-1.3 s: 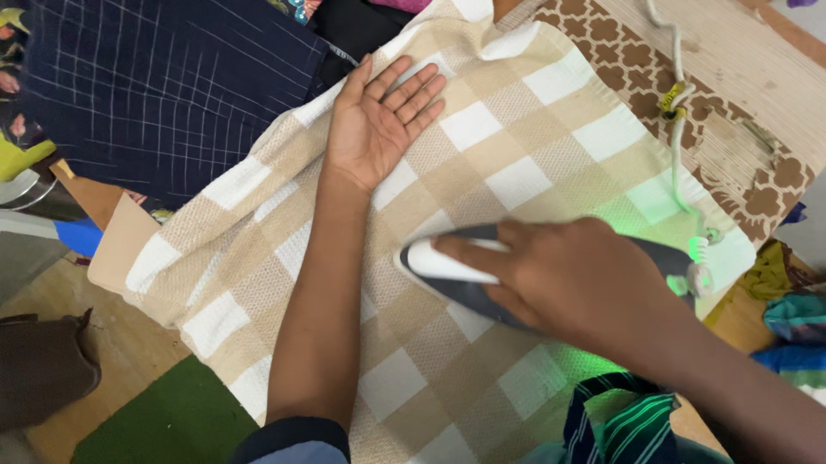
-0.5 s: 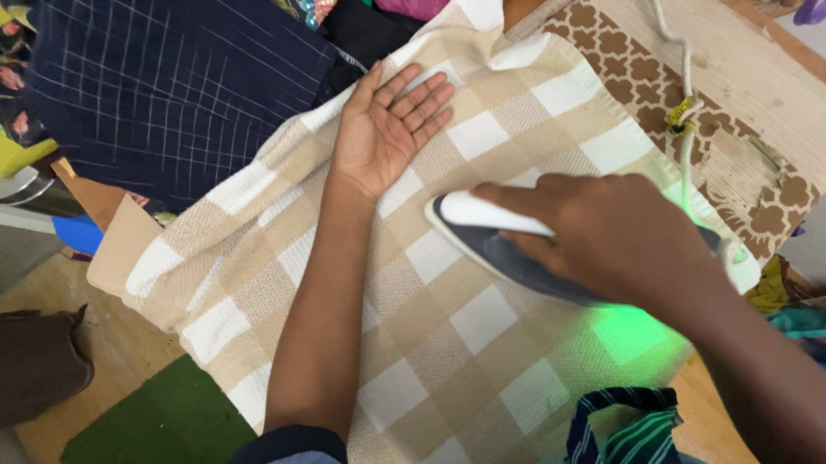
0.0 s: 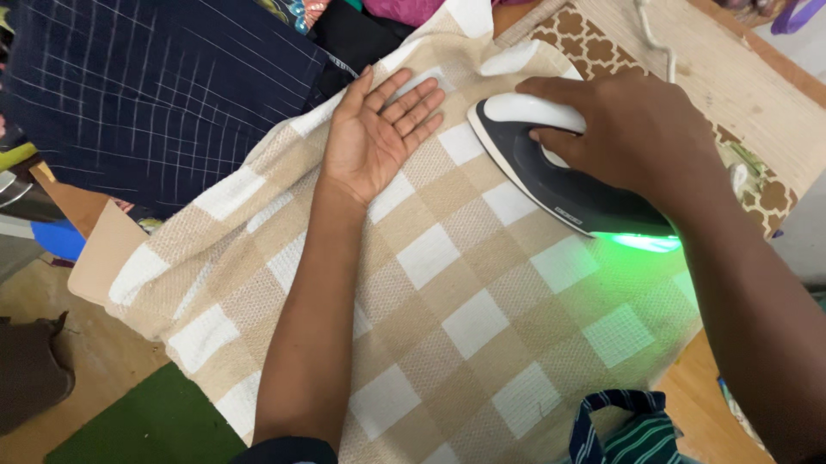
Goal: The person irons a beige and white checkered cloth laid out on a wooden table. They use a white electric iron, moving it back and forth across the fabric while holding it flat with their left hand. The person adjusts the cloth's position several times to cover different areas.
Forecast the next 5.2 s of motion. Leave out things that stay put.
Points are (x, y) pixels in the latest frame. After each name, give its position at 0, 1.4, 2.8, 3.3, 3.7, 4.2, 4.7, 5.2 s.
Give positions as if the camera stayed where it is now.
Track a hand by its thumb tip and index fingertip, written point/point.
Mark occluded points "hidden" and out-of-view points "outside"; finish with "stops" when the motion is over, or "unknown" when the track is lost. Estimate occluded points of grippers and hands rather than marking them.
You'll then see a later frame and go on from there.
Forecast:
white and dark grey electric iron: (568, 174) (604, 264) (618, 138) (542, 138) (485, 213) (454, 228) (452, 158) (484, 233)
beige and white checkered cloth: (413, 258) (404, 253) (410, 237) (406, 240) (405, 257) (402, 259) (402, 255) (407, 253)
left hand: (364, 68)/(413, 71) (396, 79)/(410, 73) (337, 82)/(357, 84) (309, 75)/(350, 77) (307, 78)/(349, 80) (301, 80)/(346, 83) (274, 63)/(344, 70) (270, 60)/(345, 75)
right hand: (538, 137)/(525, 85) (559, 254)/(523, 188) (579, 99)/(575, 47) (492, 112)/(473, 60) (430, 226)/(386, 172) (405, 238)/(352, 188) (396, 139)/(379, 86) (432, 237)/(388, 182)

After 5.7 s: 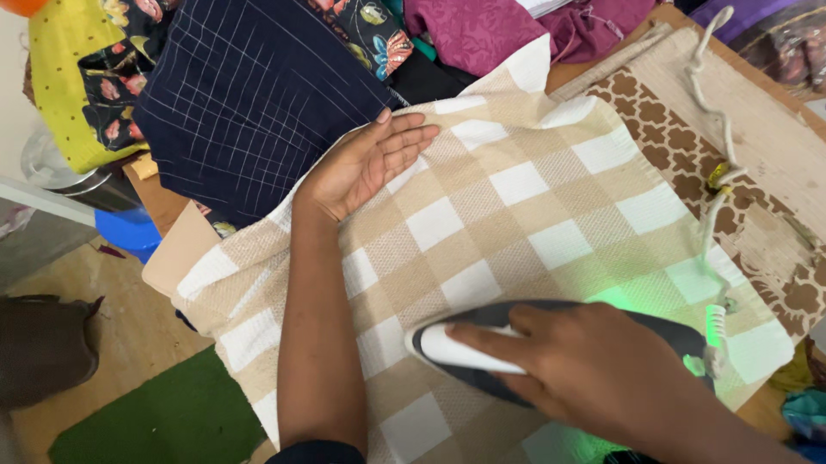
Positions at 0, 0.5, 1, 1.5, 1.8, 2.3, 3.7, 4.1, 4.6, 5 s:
white and dark grey electric iron: (555, 354) (565, 245) (643, 229) (638, 322) (623, 377) (611, 282) (624, 323) (633, 293) (630, 248) (635, 310)
beige and white checkered cloth: (458, 281) (447, 281) (449, 283) (445, 280) (451, 281) (446, 285) stops
left hand: (384, 109)/(424, 119) (433, 107)/(477, 108) (442, 114)/(497, 131) (456, 118)/(497, 133) (464, 120)/(500, 134) (466, 127)/(498, 131) (464, 128)/(498, 136) (438, 121)/(476, 120) (445, 124)/(475, 122) (447, 125)/(474, 124)
right hand: (506, 382)/(451, 328) (529, 226)/(504, 174) (623, 190)/(626, 143) (614, 306)/(630, 271) (584, 409)/(586, 373) (569, 297)/(572, 250) (572, 344)/(593, 300) (574, 266)/(617, 240) (585, 196)/(597, 160) (593, 254)/(595, 217)

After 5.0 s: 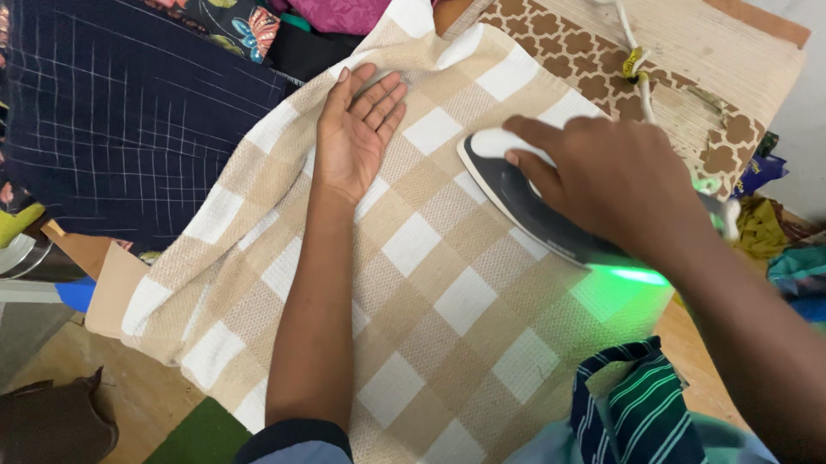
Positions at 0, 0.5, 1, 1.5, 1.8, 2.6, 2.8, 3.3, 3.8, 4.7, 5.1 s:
white and dark grey electric iron: (574, 204) (582, 198) (540, 102) (543, 104) (568, 136) (605, 201) (599, 206) (586, 162) (563, 131) (547, 113) (547, 103)
left hand: (342, 75)/(375, 67) (354, 78)/(381, 71) (351, 77)/(378, 68) (354, 76)/(382, 69) (360, 79)/(386, 71) (453, 134)/(439, 104) (455, 137)/(440, 104) (481, 184)/(443, 101) (419, 127)/(421, 88) (397, 139)/(394, 105) (390, 124)/(389, 104)
right hand: (519, 161)/(513, 123) (523, 154)/(518, 118) (492, 40)/(496, 11) (494, 49)/(499, 18) (505, 85)/(520, 59) (545, 226)/(527, 173) (550, 249)/(535, 193) (560, 213)/(584, 157) (524, 176)/(553, 121) (484, 112)/(527, 67) (482, 60)/(547, 48)

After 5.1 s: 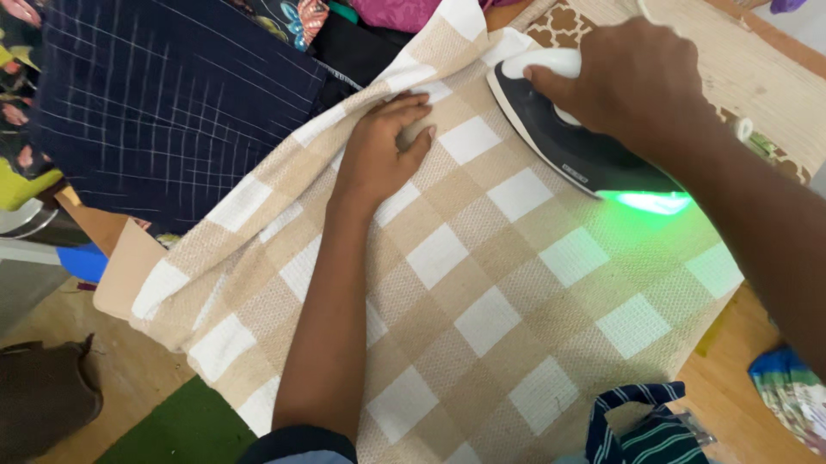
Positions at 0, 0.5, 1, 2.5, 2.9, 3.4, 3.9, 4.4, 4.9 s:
white and dark grey electric iron: (594, 131) (621, 220) (595, 204) (674, 216) (664, 189) (654, 190) (640, 238) (617, 285) (624, 226)
left hand: (430, 135)/(430, 115) (432, 132)/(432, 112) (429, 132)/(430, 113) (529, 185)/(516, 134) (527, 188)/(513, 138) (523, 184)/(513, 135) (507, 172)/(511, 136) (509, 159)/(499, 124) (502, 164)/(502, 128)
right hand: (533, 82)/(601, 76) (567, 171)/(614, 180) (529, 146)/(521, 115) (638, 146)/(646, 100) (622, 125)/(634, 82) (616, 126)/(622, 80) (593, 175)/(603, 129) (557, 239)/(550, 183) (578, 155)/(585, 115)

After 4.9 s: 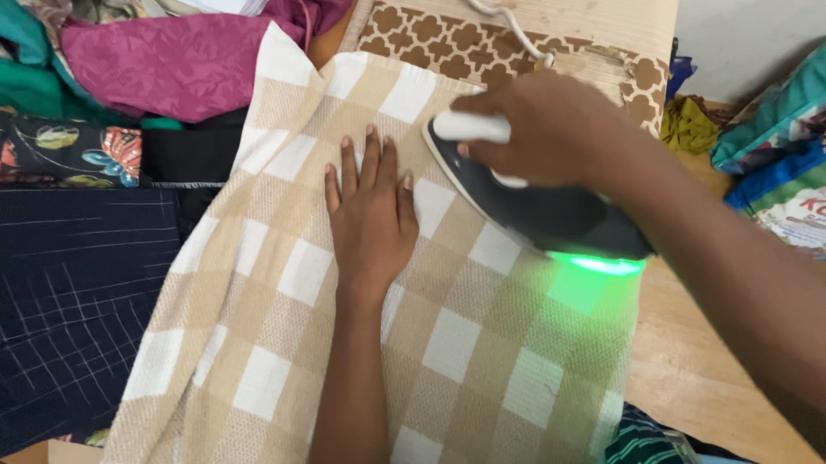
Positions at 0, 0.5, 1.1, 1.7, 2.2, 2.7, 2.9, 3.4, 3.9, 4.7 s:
white and dark grey electric iron: (536, 193) (521, 154) (536, 217) (558, 244) (597, 147) (592, 226) (581, 273) (584, 227) (592, 167) (570, 274)
left hand: (401, 177)/(386, 140) (397, 178)/(386, 139) (402, 165)/(386, 138) (419, 174)/(389, 139) (418, 178)/(392, 139) (414, 177)/(390, 142) (390, 171)/(391, 138) (393, 171)/(365, 131) stops
right hand: (465, 145)/(454, 102) (459, 108)/(448, 67) (478, 186)/(455, 137) (502, 219)/(465, 162) (538, 120)/(530, 58) (525, 213)/(494, 151) (508, 289)/(468, 229) (516, 212)/(487, 150) (525, 142)/(516, 85) (497, 273)/(455, 208)

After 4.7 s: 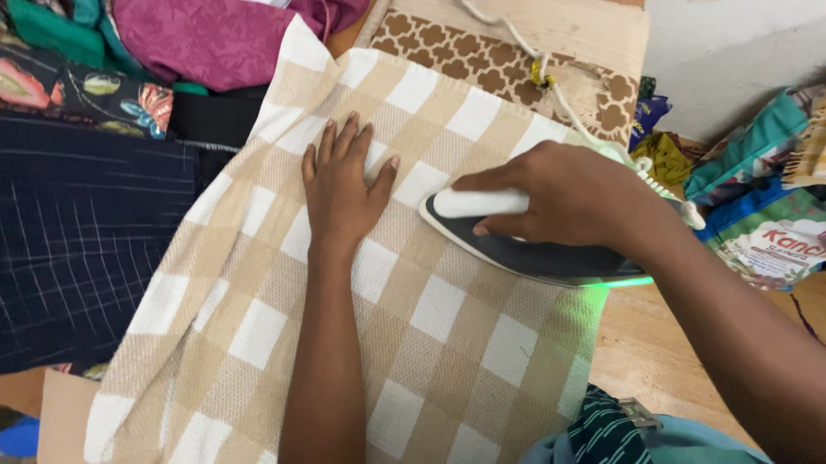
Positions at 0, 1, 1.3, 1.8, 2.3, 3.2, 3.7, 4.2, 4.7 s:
white and dark grey electric iron: (542, 235) (537, 160) (534, 180) (530, 219) (526, 169) (510, 202) (509, 244) (496, 214) (489, 158)
left hand: (394, 161)/(369, 129) (393, 163)/(368, 131) (391, 163)/(366, 131) (387, 161)/(364, 131) (387, 163)/(365, 133) (379, 145)/(365, 136) (379, 151)/(363, 136) (360, 146)/(367, 141) (364, 146)/(366, 139)
right hand: (481, 234)/(446, 181) (489, 120)/(491, 79) (481, 146)/(472, 102) (473, 195)/(453, 147) (477, 132)/(471, 87) (462, 179)/(433, 135) (458, 233)/(418, 184) (447, 187)/(423, 147) (436, 126)/(430, 82)

